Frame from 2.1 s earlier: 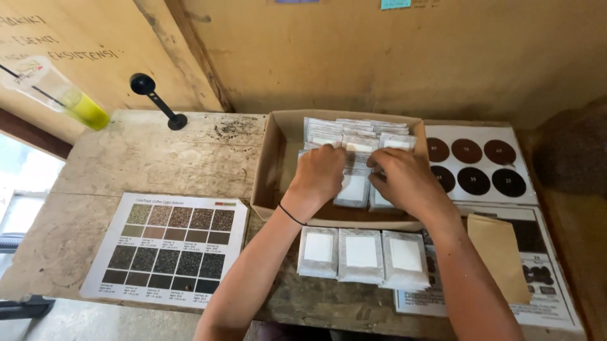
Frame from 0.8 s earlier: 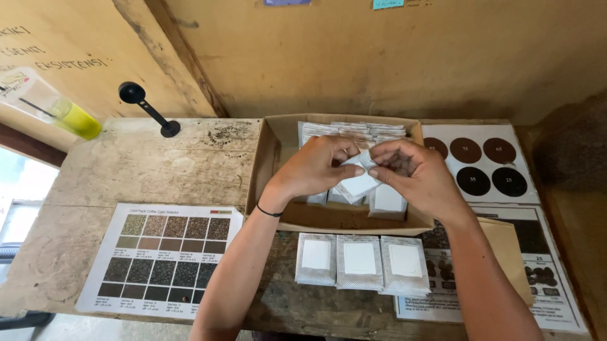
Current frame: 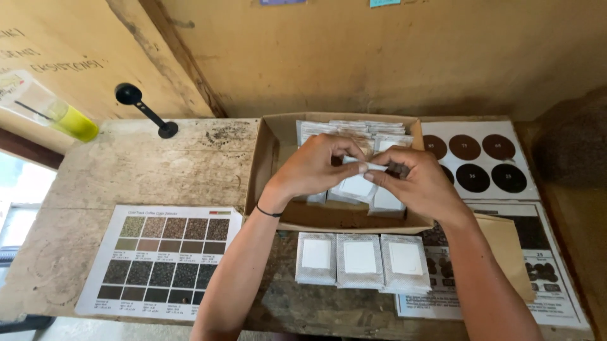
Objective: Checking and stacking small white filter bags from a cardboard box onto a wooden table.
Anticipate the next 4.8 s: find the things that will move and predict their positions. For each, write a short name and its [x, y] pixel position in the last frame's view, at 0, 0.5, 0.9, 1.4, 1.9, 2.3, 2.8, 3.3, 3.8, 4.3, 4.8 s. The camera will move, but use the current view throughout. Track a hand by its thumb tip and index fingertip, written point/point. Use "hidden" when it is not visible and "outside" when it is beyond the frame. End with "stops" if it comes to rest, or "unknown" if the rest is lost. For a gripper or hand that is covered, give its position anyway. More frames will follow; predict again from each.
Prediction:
left hand: [366, 166]/[369, 162] [362, 166]/[362, 165] [363, 164]/[363, 157] [358, 178]/[361, 163] [365, 169]/[365, 172] [358, 162]/[361, 163] [360, 155]/[365, 158] [352, 156]/[353, 172] [355, 156]/[357, 163] [358, 165]/[359, 158] [352, 178]/[354, 162]
right hand: [364, 171]/[364, 167] [368, 167]/[368, 158] [371, 166]/[372, 160] [372, 164]/[370, 151] [369, 167]/[369, 158] [364, 169]/[366, 162] [364, 183]/[363, 151] [362, 187]/[354, 143] [359, 188]/[354, 142] [363, 181]/[358, 135] [369, 174]/[366, 140]

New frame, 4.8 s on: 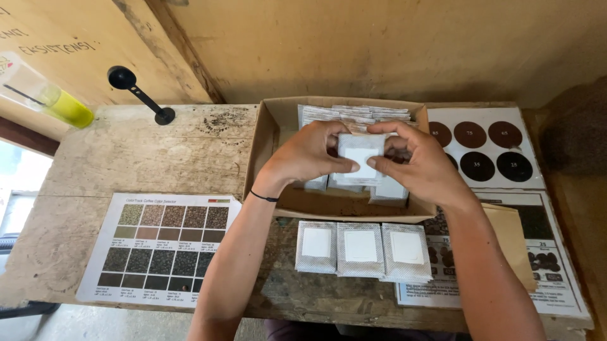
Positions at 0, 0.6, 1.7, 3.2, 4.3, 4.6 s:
left hand: [354, 166]/[356, 150] [356, 163]/[353, 158] [359, 158]/[360, 155] [350, 142]/[352, 141] [352, 151]/[355, 145] [349, 170]/[358, 150]
right hand: [373, 161]/[370, 126] [365, 161]/[377, 161] [366, 152]/[373, 159] [373, 152]/[372, 146] [366, 162]/[372, 144] [371, 172]/[378, 169]

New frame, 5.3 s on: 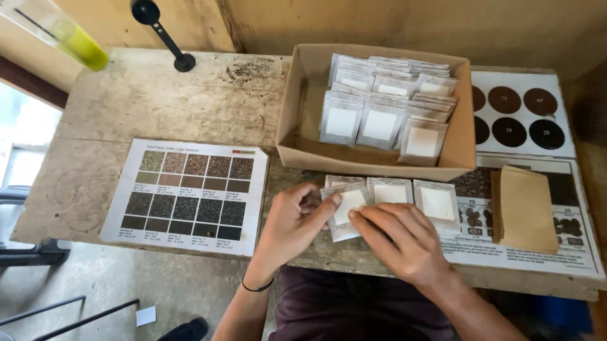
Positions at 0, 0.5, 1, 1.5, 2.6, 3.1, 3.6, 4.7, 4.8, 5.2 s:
white filter bag: [348, 209] [346, 199] stops
white filter bag: [379, 126] [379, 126] [379, 126] [379, 126] [379, 126] [379, 126] [379, 126] [407, 124] [409, 127] [399, 122]
left hand: [339, 200]/[323, 218] [339, 188]/[328, 188] [345, 203]/[332, 191] [339, 221]/[337, 203] [350, 226]/[343, 215] [365, 122]/[369, 114] [359, 112]/[362, 106] [393, 126]/[398, 118] [395, 128]/[399, 118] [388, 125]/[386, 119]
right hand: [357, 222]/[351, 214] [351, 223]/[350, 215] [359, 220]/[353, 216] [355, 222]/[353, 217] [354, 226]/[361, 224] [416, 122]/[410, 117] [408, 120]/[410, 110] [414, 57]/[413, 70] [416, 39]/[413, 59] [439, 57]/[448, 88]

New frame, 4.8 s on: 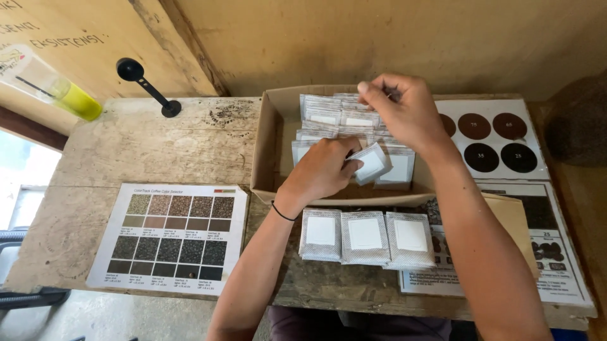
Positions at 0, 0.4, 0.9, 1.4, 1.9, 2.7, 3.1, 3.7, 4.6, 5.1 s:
white filter bag: [370, 163] [361, 158] [354, 127] [361, 158] [357, 159] [357, 162] [357, 161] [354, 156] [359, 144] [360, 143]
left hand: [355, 165]/[360, 154] [349, 162]/[348, 156] [345, 132]/[344, 135] [363, 143]/[365, 133] [353, 138]/[356, 140] [350, 141]/[351, 147] [347, 138]/[345, 154] [343, 126]/[341, 151] [360, 150]/[361, 139] [355, 143]/[357, 137]
right hand: [360, 87]/[361, 104] [387, 100]/[400, 126] [371, 142]/[379, 127] [367, 148]/[369, 131] [367, 142]/[367, 133] [370, 139]/[371, 149] [368, 138]/[371, 150] [366, 136]/[372, 152] [363, 145]/[367, 141] [359, 155]/[365, 142]

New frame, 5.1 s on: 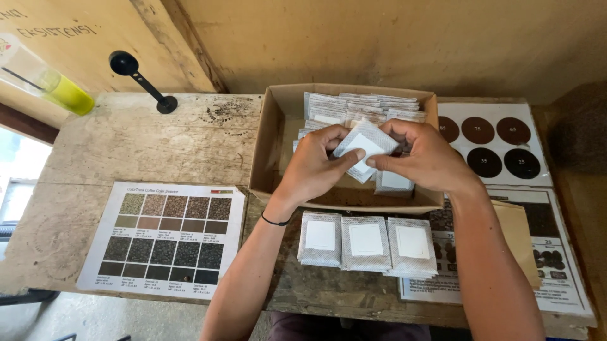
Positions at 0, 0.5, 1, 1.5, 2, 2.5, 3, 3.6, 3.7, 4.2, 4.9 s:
white filter bag: [365, 150] [365, 148] [367, 160] [369, 157] [374, 149] [375, 148] [373, 148] [377, 143] [376, 146] stops
left hand: [361, 150]/[363, 144] [360, 149]/[363, 143] [361, 160]/[363, 154] [363, 162]/[363, 150] [355, 147]/[357, 147] [344, 130]/[356, 145] [345, 133]/[354, 140] [353, 139]/[358, 144] [357, 153]/[352, 152] [357, 151]/[356, 147] [367, 158]/[365, 148]
right hand: [365, 162]/[371, 149] [362, 168]/[367, 146] [374, 139]/[371, 142] [371, 139]/[374, 146] [380, 129]/[380, 140] [384, 127]/[382, 137] [382, 130]/[385, 142] [385, 124]/[385, 132] [386, 128]/[385, 133] [371, 148]/[375, 144] [375, 147]/[376, 139]

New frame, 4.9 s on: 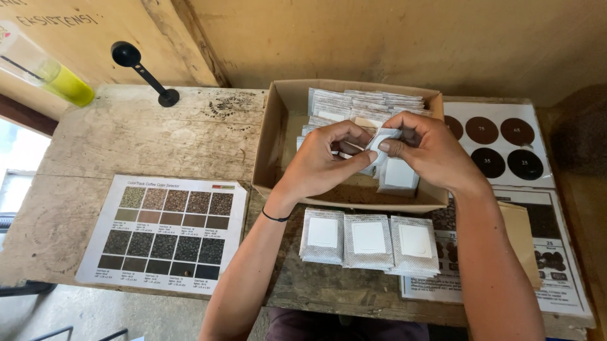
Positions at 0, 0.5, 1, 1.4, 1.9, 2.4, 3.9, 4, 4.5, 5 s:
white filter bag: [381, 146] [378, 147] [371, 149] [367, 149] [366, 142] [365, 142] [319, 233] stops
left hand: [373, 154]/[371, 145] [361, 146]/[363, 142] [353, 134]/[361, 137] [359, 138]/[359, 133] [359, 141]/[359, 135] [372, 157]/[356, 120] [306, 240]/[300, 236] [307, 240]/[301, 236] [322, 264]/[318, 246] [328, 262]/[328, 251]
right hand: [380, 144]/[381, 136] [379, 144]/[382, 135] [371, 152]/[377, 152] [365, 152]/[374, 153] [371, 152]/[377, 141] [379, 152]/[378, 113] [342, 258]/[338, 251] [339, 257]/[340, 250] [356, 273]/[356, 252] [355, 268]/[354, 254]

